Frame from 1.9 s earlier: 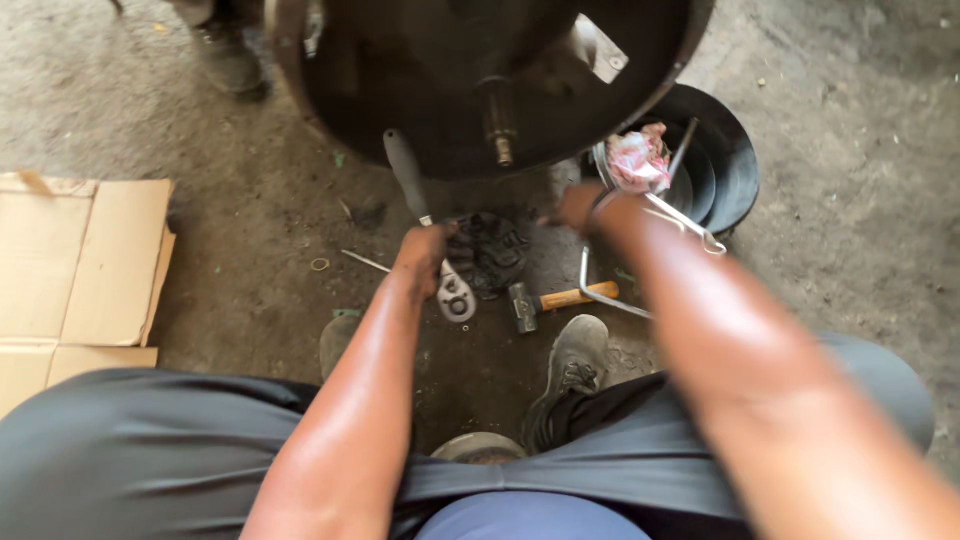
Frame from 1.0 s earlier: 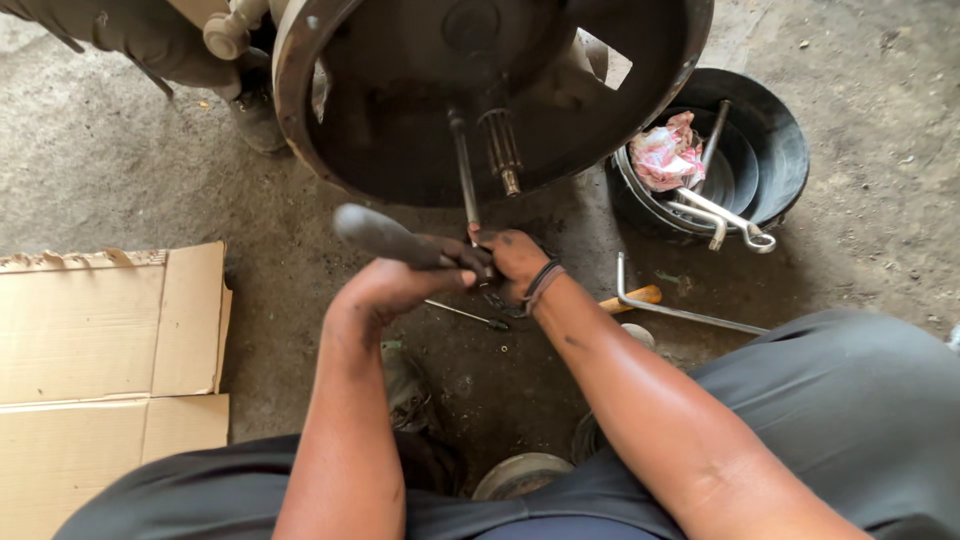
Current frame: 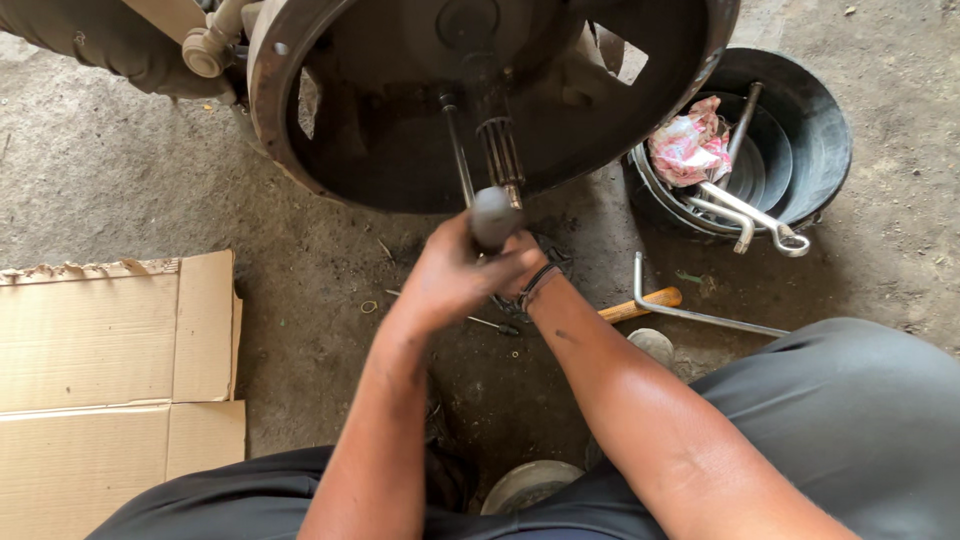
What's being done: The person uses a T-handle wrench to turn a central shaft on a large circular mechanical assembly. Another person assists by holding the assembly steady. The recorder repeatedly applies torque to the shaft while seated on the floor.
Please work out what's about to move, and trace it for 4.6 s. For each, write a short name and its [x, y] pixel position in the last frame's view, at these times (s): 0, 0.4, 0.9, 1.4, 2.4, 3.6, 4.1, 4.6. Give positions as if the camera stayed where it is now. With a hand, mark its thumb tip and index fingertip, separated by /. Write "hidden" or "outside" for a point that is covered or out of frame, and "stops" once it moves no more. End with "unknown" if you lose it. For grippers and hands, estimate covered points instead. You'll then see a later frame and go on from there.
ratchet wrench with black grip and long socket extension: [490, 228] [433, 262] [420, 275] [419, 275] [481, 224] [441, 289] [431, 266] [415, 273]
left hand: [532, 256]/[518, 231] [331, 197]/[349, 222] [297, 239]/[313, 260] [305, 265]/[319, 275] [470, 191]/[466, 214] [360, 292]/[367, 310] [328, 239]/[341, 251] [293, 225]/[313, 254]
right hand: [470, 249]/[464, 238] [477, 218]/[474, 231] [472, 216]/[470, 225] [464, 231]/[474, 244] [485, 221]/[480, 225] [466, 251]/[481, 255] [495, 215]/[489, 225] [469, 227]/[465, 238]

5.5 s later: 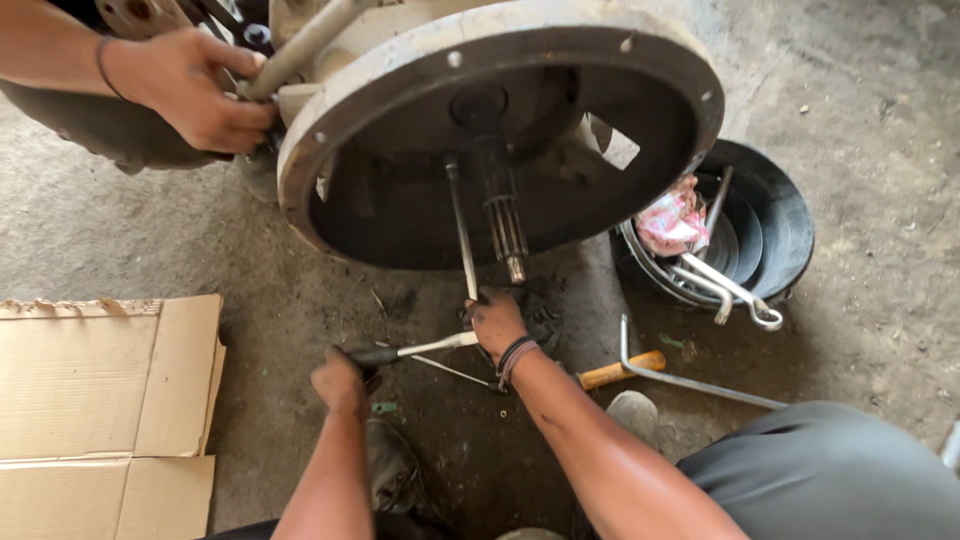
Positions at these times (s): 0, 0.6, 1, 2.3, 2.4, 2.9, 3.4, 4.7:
ratchet wrench with black grip and long socket extension: [417, 349] [474, 323] [456, 344] [451, 362] [445, 361] [469, 335] [410, 353] [416, 352]
left hand: [337, 348]/[356, 360] [473, 334]/[466, 324] [413, 357]/[416, 358] [428, 377]/[423, 370] [411, 378]/[408, 376] [419, 361]/[419, 352] [383, 366]/[366, 354] [387, 361]/[374, 357]
right hand: [467, 305]/[467, 308] [486, 284]/[483, 289] [480, 288]/[479, 292] [469, 314]/[472, 315] [472, 306]/[471, 307] [469, 296]/[465, 302] [439, 307]/[453, 316] [443, 305]/[451, 314]

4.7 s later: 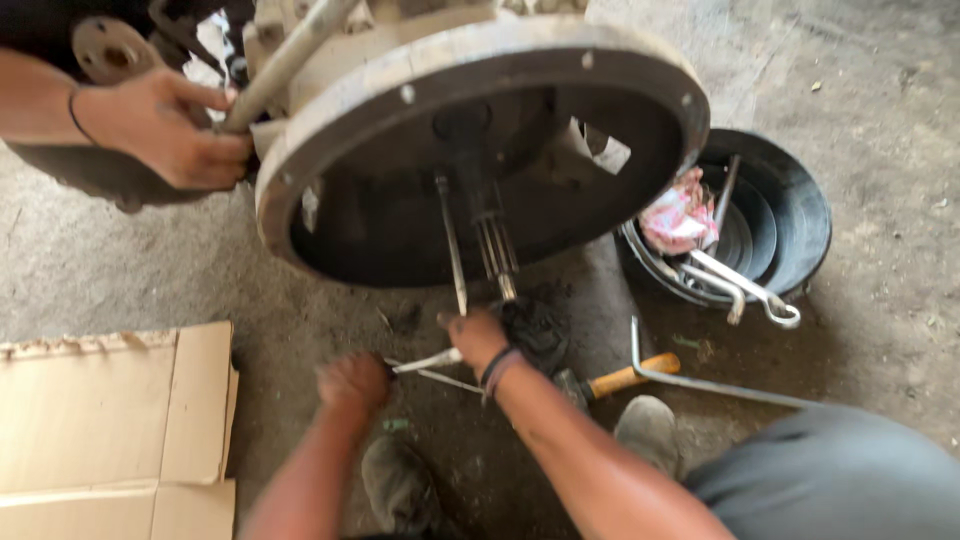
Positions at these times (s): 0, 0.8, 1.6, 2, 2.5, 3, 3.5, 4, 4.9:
ratchet wrench with black grip and long socket extension: [414, 366] [411, 342] [508, 324] [549, 310] [462, 348] [560, 302] [450, 348] [553, 303] [507, 305]
left hand: [385, 377]/[373, 374] [381, 371]/[363, 343] [464, 304]/[473, 308] [476, 294]/[478, 312] [433, 317]/[453, 307] [472, 281]/[481, 286] [464, 300]/[481, 297] [470, 280]/[481, 283] [460, 283]/[471, 285]
right hand: [439, 318]/[448, 325] [454, 298]/[455, 298] [580, 258]/[551, 265] [637, 263]/[613, 276] [374, 389]/[374, 332] [642, 248]/[648, 248] [426, 354]/[436, 326] [629, 252]/[621, 255] [539, 264]/[558, 242]

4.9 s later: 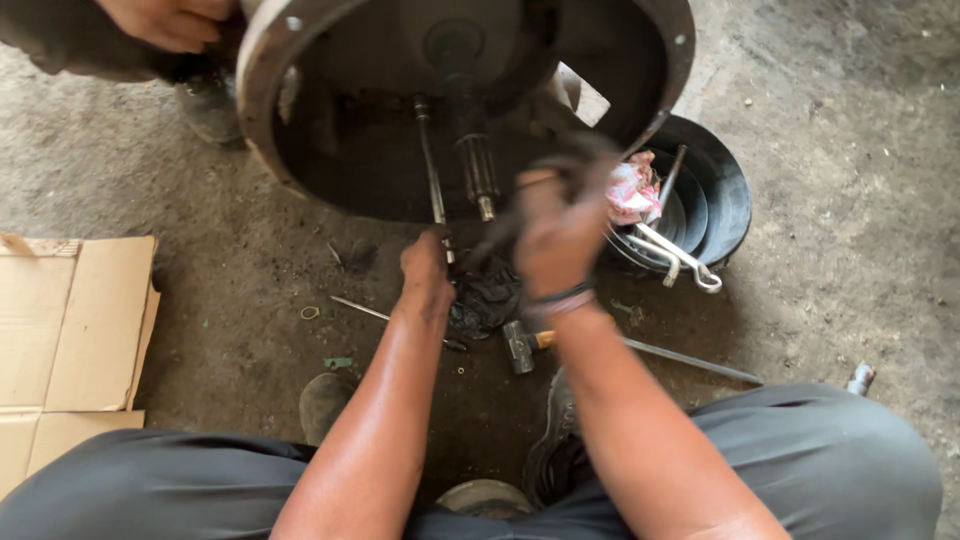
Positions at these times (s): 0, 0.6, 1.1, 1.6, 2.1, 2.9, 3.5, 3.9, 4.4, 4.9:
ratchet wrench with black grip and long socket extension: [492, 245] [490, 254] [533, 247] [444, 213] [532, 254] [464, 259] [448, 215] [445, 219] [498, 280] [485, 287]
left hand: [443, 226]/[450, 232] [456, 235]/[466, 243] [459, 225]/[468, 230] [451, 240]/[464, 245] [459, 223]/[469, 225] [438, 226]/[455, 225] [458, 238]/[471, 249] [457, 240]/[465, 244] [464, 239]/[463, 256] [451, 236]/[460, 244]
right hand: [539, 195]/[558, 178] [525, 214]/[520, 187] [604, 191]/[601, 193] [476, 235]/[498, 194] [607, 208]/[600, 203] [491, 219]/[512, 196] [434, 297]/[431, 262] [428, 262]/[435, 217] [548, 271]/[551, 278] [522, 272]/[499, 283]

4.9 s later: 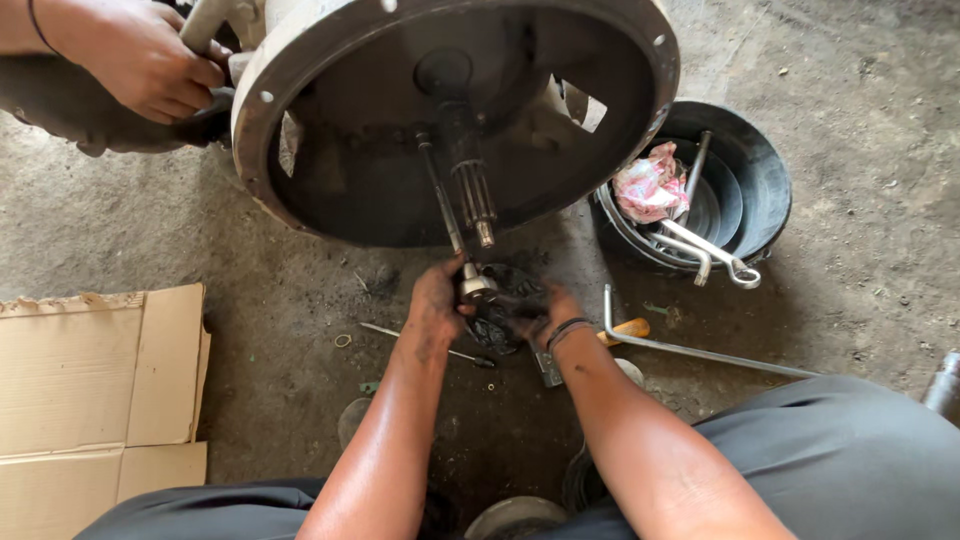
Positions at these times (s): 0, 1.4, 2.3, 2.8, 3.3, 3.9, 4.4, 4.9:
ratchet wrench with black grip and long socket extension: [504, 299] [535, 281] [544, 280] [432, 311] [539, 267] [432, 275] [545, 275] [438, 257]
left hand: [460, 254]/[470, 261] [474, 264]/[475, 274] [465, 250]/[475, 248] [452, 280]/[463, 275] [465, 259]/[467, 269] [421, 285]/[436, 263] [476, 264]/[483, 262] [430, 265]/[448, 254]
right hand: [544, 277]/[523, 290] [609, 227]/[616, 228] [624, 233]/[608, 240] [312, 418]/[328, 296] [656, 211]/[664, 196] [350, 349]/[375, 295] [612, 237]/[604, 236] [399, 283]/[432, 247]

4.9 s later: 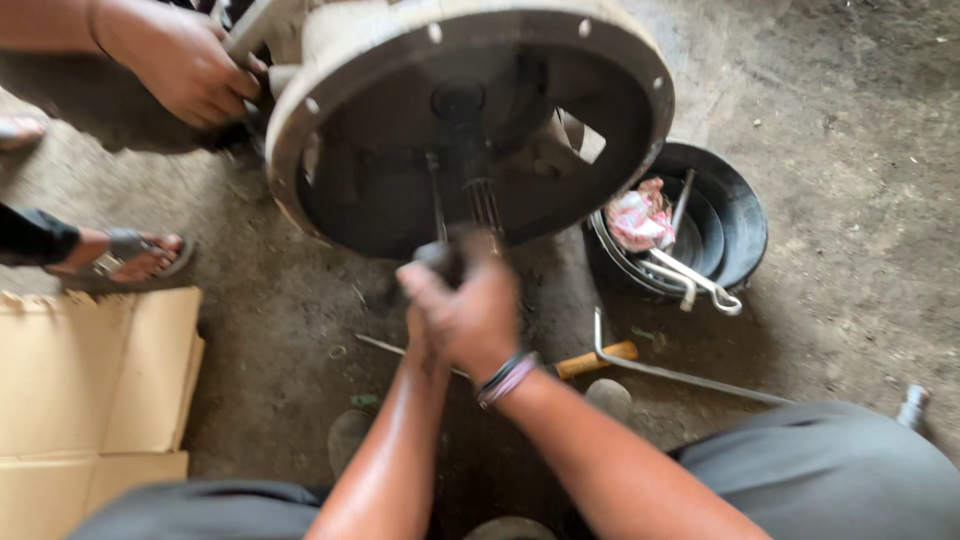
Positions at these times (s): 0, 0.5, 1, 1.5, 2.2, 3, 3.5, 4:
ratchet wrench with black grip and long socket extension: [441, 262] [536, 300] [516, 292] [494, 286] [531, 317] [500, 311] [524, 293] [457, 280]
left hand: [429, 273]/[446, 264] [474, 281]/[484, 281] [460, 285]/[473, 287] [471, 286]/[474, 287] [474, 290]/[484, 291] [478, 280]/[487, 282] [462, 275]/[479, 269] [446, 298]/[467, 287]
right hand: [412, 278]/[441, 249] [600, 258]/[618, 256] [569, 240]/[555, 224] [526, 270]/[530, 258] [596, 276]/[595, 260] [520, 284]/[539, 250] [600, 213]/[627, 202] [451, 290]/[482, 258]

